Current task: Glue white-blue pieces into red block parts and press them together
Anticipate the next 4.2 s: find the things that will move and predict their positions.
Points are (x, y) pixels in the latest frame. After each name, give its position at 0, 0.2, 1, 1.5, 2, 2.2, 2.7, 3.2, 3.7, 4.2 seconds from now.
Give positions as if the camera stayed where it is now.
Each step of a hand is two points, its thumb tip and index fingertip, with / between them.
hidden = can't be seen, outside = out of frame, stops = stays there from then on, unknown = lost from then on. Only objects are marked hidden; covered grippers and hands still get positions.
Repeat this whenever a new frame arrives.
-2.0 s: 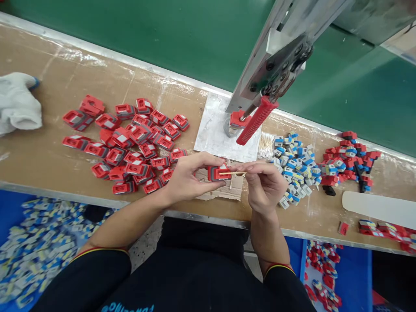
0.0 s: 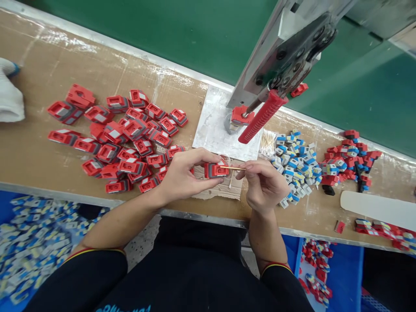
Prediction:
red block part: (216, 170) (216, 170) (213, 165) (215, 169) (215, 170) (215, 169) (216, 170) (216, 170) (213, 166) (212, 156)
left hand: (224, 180)/(223, 166) (224, 178)/(222, 166) (222, 172)/(219, 160) (221, 174)/(222, 167) (220, 172)/(221, 166) (219, 173)/(221, 166) (220, 174)/(222, 168) (221, 175)/(222, 167) (218, 170)/(219, 161) (217, 165)/(214, 148)
right hand: (245, 168)/(242, 170) (245, 170)/(239, 173) (237, 171)/(229, 175) (247, 169)/(241, 173) (249, 168)/(241, 175) (249, 171)/(243, 175) (241, 173)/(232, 183) (246, 175)/(236, 181) (245, 177)/(237, 179) (275, 164)/(275, 161)

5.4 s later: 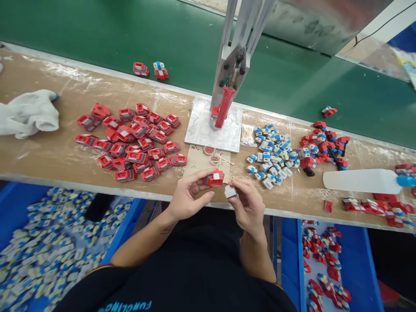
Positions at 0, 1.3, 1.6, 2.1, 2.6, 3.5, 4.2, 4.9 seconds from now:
red block part: (215, 179) (195, 172) (138, 158) (127, 158) (171, 134) (216, 110) stops
white-blue piece: (230, 192) (198, 184) (132, 168) (139, 169) hidden hidden hidden hidden
red block with white-blue piece: (215, 112) (215, 112) (215, 112) (215, 112) (268, 111) (284, 103) stops
red press lever handle: (224, 107) (224, 107) (222, 106) outside outside outside (235, 97) (224, 106)
left hand: (216, 193)/(218, 170) (198, 190)/(187, 161) (118, 164)/(140, 157) (130, 166)/(135, 152) unknown
right hand: (230, 196)/(228, 183) (215, 187)/(219, 162) (216, 143)/(212, 135) (243, 74)/(246, 79) (249, 110)/(255, 112) unknown

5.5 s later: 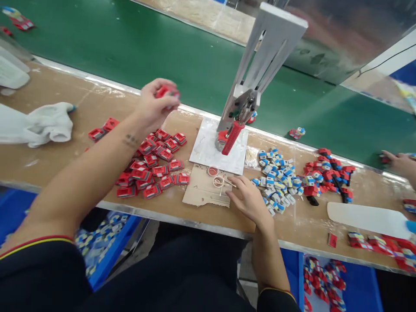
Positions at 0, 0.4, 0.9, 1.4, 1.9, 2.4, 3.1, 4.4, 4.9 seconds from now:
cotton swab: (227, 183) (223, 184) (216, 182) (223, 180) (199, 186) (199, 188) (200, 190) (219, 183) (202, 187)
red block part: (167, 92) (178, 171) (190, 182) (194, 180) (193, 187) stops
left hand: (184, 105)/(175, 92) (184, 182)/(187, 166) (204, 193)/(197, 180) (200, 191)/(203, 173) (203, 198)/(197, 184) (202, 196)/(198, 184) (202, 195)/(199, 187) (203, 196)/(199, 184) (204, 197)/(202, 185)
right hand: (229, 188)/(225, 183) (226, 187)/(215, 184) (217, 181)/(214, 183) (227, 181)/(226, 183) (207, 184)/(211, 185) (204, 185)/(208, 190) (202, 193)/(205, 193) (219, 181)/(224, 186) (204, 186)/(208, 189)

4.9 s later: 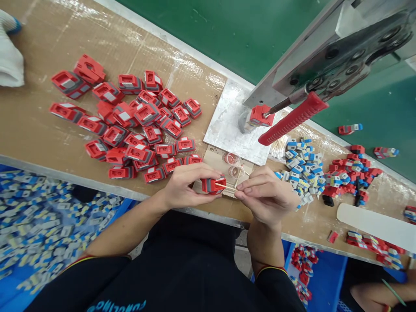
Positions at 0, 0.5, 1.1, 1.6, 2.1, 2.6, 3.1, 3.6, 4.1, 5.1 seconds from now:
cotton swab: (228, 186) (231, 185) (232, 186) (233, 192) (236, 175) (245, 174) stops
red block part: (214, 185) (213, 185) (212, 186) (213, 186) (211, 183) (218, 181) (248, 221) (243, 224) (240, 221) (243, 248)
white-blue piece: hidden hidden hidden hidden hidden hidden (302, 243) (281, 236) (262, 248) (243, 264)
left hand: (223, 194)/(224, 180) (223, 193)/(224, 181) (223, 190)/(224, 181) (222, 191)/(222, 182) (217, 189)/(217, 180) (221, 194)/(222, 176) (254, 234)/(256, 217) (245, 247)/(245, 213) (241, 236)/(242, 214) (235, 272)/(251, 238)
right hand: (232, 186)/(240, 195) (235, 185)/(244, 195) (236, 187)/(243, 195) (240, 193)/(250, 202) (232, 181)/(235, 174) (276, 175)/(268, 170) (299, 262)/(300, 229) (270, 236)/(291, 242) (251, 241)/(270, 247) (246, 282)/(251, 227)

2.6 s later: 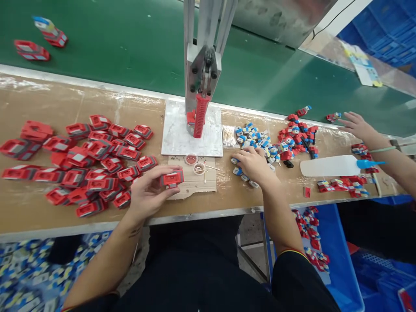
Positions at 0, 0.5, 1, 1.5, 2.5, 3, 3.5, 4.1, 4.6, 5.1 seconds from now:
red block part: (192, 117) (192, 117) (192, 117) (192, 117) (192, 117) (192, 117) (196, 118) (234, 97) (244, 100) (244, 100)
white-blue piece: hidden hidden hidden hidden hidden hidden hidden (233, 96) (249, 95) (249, 95)
red press lever handle: (200, 116) (200, 116) (200, 116) (200, 116) (200, 116) (211, 122) outside outside outside (206, 125)
red block part: (172, 179) (205, 202) (199, 208) (200, 207) (190, 224) (59, 216) (79, 173) (170, 101) (191, 112) (191, 116)
white-blue piece: hidden (248, 198) (234, 200) (217, 214) (201, 230) (70, 228) (105, 185) hidden hidden hidden
left hand: (182, 188)/(175, 174) (215, 209)/(211, 194) (209, 221)/(201, 194) (208, 216)/(203, 198) (202, 243)/(197, 206) (41, 238)/(71, 195) (93, 185)/(94, 167) (180, 123)/(175, 108) (191, 126)/(186, 115) unknown
right hand: (238, 160)/(231, 159) (245, 211)/(247, 189) (230, 205)/(238, 200) (214, 215)/(215, 207) (207, 243)/(199, 200) (211, 161)/(194, 135) (196, 127)/(203, 115) (228, 98)/(235, 94) unknown

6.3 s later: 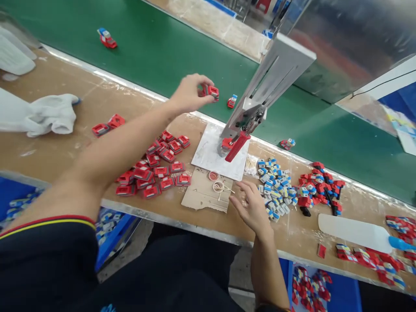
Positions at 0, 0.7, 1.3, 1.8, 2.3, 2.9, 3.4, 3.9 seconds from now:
cotton swab: (227, 189) (221, 185) (213, 194) (208, 193) (213, 197) (221, 189) (219, 196) (210, 194)
red block part: (209, 91) (167, 172) (177, 178) (177, 177) (177, 177) (184, 175) (184, 178) (186, 178)
left hand: (210, 100)/(212, 93) (200, 191)/(201, 175) (206, 201)/(203, 186) (206, 200)/(203, 186) (204, 198)/(202, 187) (203, 195)/(202, 185) (205, 197)/(204, 187) (205, 198)/(204, 188)
right hand: (233, 195)/(232, 186) (215, 186)/(213, 188) (213, 191)/(217, 190) (208, 190)/(213, 192) (213, 191)/(216, 194) (218, 186)/(218, 190) (218, 191)/(223, 196) (209, 192)/(211, 193)

